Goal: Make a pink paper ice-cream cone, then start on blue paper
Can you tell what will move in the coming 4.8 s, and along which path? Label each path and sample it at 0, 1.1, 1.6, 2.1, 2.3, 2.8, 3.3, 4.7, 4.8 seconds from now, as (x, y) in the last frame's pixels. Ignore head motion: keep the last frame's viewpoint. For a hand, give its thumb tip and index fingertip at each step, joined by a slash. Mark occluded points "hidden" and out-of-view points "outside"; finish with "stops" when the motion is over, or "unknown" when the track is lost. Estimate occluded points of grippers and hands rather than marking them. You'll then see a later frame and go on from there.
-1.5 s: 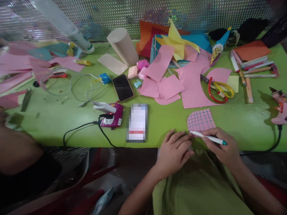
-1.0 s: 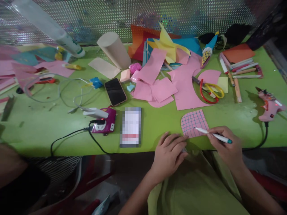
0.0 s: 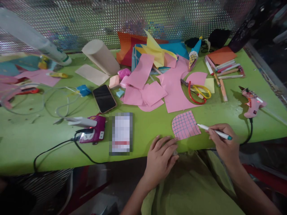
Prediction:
white marker with teal end: (214, 131) (193, 142) (200, 139) (215, 135) (216, 135) (216, 135) (197, 145) (195, 143) (197, 142)
left hand: (176, 153)/(179, 147) (179, 158)/(179, 150) (178, 156)/(179, 148) (177, 155)/(179, 148) (177, 155)/(179, 148) (178, 157)/(180, 150) (179, 160)/(179, 151) (177, 153)/(179, 142) (177, 152)/(179, 142)
right hand: (209, 130)/(210, 130) (190, 142)/(188, 141) (196, 139)/(196, 138) (210, 134)/(211, 133) (210, 134)/(211, 133) (210, 133)/(212, 133) (193, 145)/(192, 144) (191, 143)/(190, 143) (193, 142)/(192, 141)

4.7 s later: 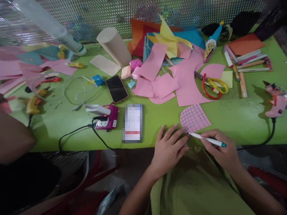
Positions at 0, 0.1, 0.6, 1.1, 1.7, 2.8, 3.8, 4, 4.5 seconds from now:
pink paper piece with grid pattern: (194, 118) (194, 118) (194, 118) (194, 118) (194, 118) (194, 118) (193, 110) (200, 105) (212, 66)
white marker with teal end: (208, 139) (210, 138) (226, 132) (230, 131) (235, 130) (247, 153) (268, 111) stops
left hand: (187, 146)/(190, 136) (187, 146)/(189, 136) (186, 145)/(190, 136) (185, 144)/(190, 136) (185, 145)/(190, 137) (209, 144)/(208, 140) (193, 106)/(185, 91) (202, 92)/(188, 79) (211, 77)/(201, 82)
right hand: (203, 139)/(202, 138) (204, 137)/(204, 137) (219, 131)/(219, 131) (224, 128)/(225, 128) (228, 127)/(229, 128) (234, 147)/(232, 148) (213, 117)/(213, 103) (209, 110)/(203, 99) (219, 77)/(217, 75)

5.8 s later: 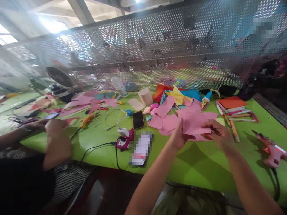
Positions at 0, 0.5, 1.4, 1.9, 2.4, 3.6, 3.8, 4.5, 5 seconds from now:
pink paper piece with grid pattern: (196, 124) (197, 125) (201, 123) (205, 124) (206, 126) (207, 125) stops
left hand: (185, 118)/(190, 120) (191, 121)/(194, 122) (199, 126)/(199, 124) (204, 131)/(204, 122) (204, 132)/(199, 123) (199, 127)/(200, 126) (202, 130)/(203, 126) (200, 131)/(200, 124) (195, 125)/(200, 126)
right hand: (206, 133)/(202, 127) (204, 132)/(202, 128) (202, 127)/(204, 127) (205, 125)/(209, 122) (211, 121)/(211, 118) (211, 125)/(214, 126) (212, 125)/(215, 126) (214, 124)/(216, 125) (216, 123)/(218, 125)

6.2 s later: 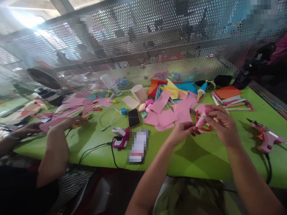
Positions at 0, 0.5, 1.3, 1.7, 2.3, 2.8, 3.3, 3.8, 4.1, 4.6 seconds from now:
pink paper piece with grid pattern: (202, 119) (199, 116) (203, 115) (203, 115) (205, 114) (204, 115) (202, 117) (198, 114) (200, 114) (193, 117)
left hand: (200, 127)/(200, 129) (196, 122)/(194, 124) (194, 123)/(197, 119) (196, 124)/(198, 120) (191, 119)/(194, 121) (198, 126)/(197, 121) (196, 125)/(198, 127) (191, 123)/(193, 119) (192, 123)/(194, 119) (186, 118)/(184, 113)
right hand: (206, 118)/(204, 118) (204, 118)/(206, 110) (209, 113)/(213, 116) (210, 113)/(211, 112) (212, 112)/(212, 114) (206, 117)/(207, 118) (204, 120)/(205, 120) (204, 120)/(202, 115) (206, 117)/(205, 118) (202, 118)/(202, 120)

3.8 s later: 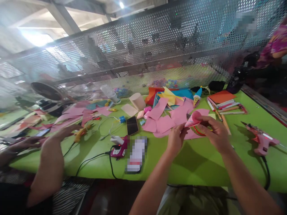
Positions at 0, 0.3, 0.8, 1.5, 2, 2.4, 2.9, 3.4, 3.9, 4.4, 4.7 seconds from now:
pink paper piece with grid pattern: (193, 119) (195, 119) (188, 122) (181, 127) (184, 133) (187, 139) (186, 139) (190, 133) (193, 129) (191, 131) (185, 128)
left hand: (188, 128)/(189, 125) (188, 128)/(191, 124) (181, 124)/(180, 119) (172, 120)/(177, 118) (185, 125)/(189, 120) (192, 130)/(194, 122) (192, 130)/(193, 121) (190, 129)/(190, 120) (186, 135)/(192, 124) (183, 133)/(191, 131) (180, 128)/(182, 125)
right hand: (198, 125)/(196, 121) (200, 123)/(200, 123) (197, 124)/(198, 125) (186, 133)/(190, 135) (193, 126)/(192, 123) (191, 127)/(190, 127) (192, 126)/(191, 128) (198, 121)/(199, 123) (202, 119)/(203, 121) (198, 121)/(200, 123) (197, 122)/(196, 119)

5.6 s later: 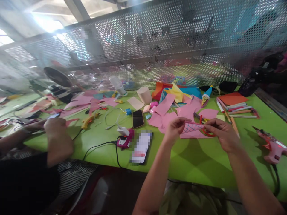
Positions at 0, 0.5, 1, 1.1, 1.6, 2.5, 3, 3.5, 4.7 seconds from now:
pink paper piece with grid pattern: (192, 127) (190, 128) (190, 129) (190, 130) (198, 128) (195, 125) (194, 124) (193, 123) (199, 153)
left hand: (190, 124)/(190, 122) (188, 124)/(189, 124) (189, 124)/(186, 125) (189, 124)/(187, 125) (190, 129)/(194, 130) (190, 122)/(185, 118) (187, 120)/(190, 116) (192, 128)/(189, 112) (191, 149)/(201, 146)
right hand: (204, 126)/(205, 126) (202, 129)/(202, 127) (201, 130)/(202, 129) (201, 130)/(202, 129) (208, 122)/(205, 123) (206, 124)/(208, 122) (206, 123)/(208, 123) (203, 125)/(204, 126) unknown

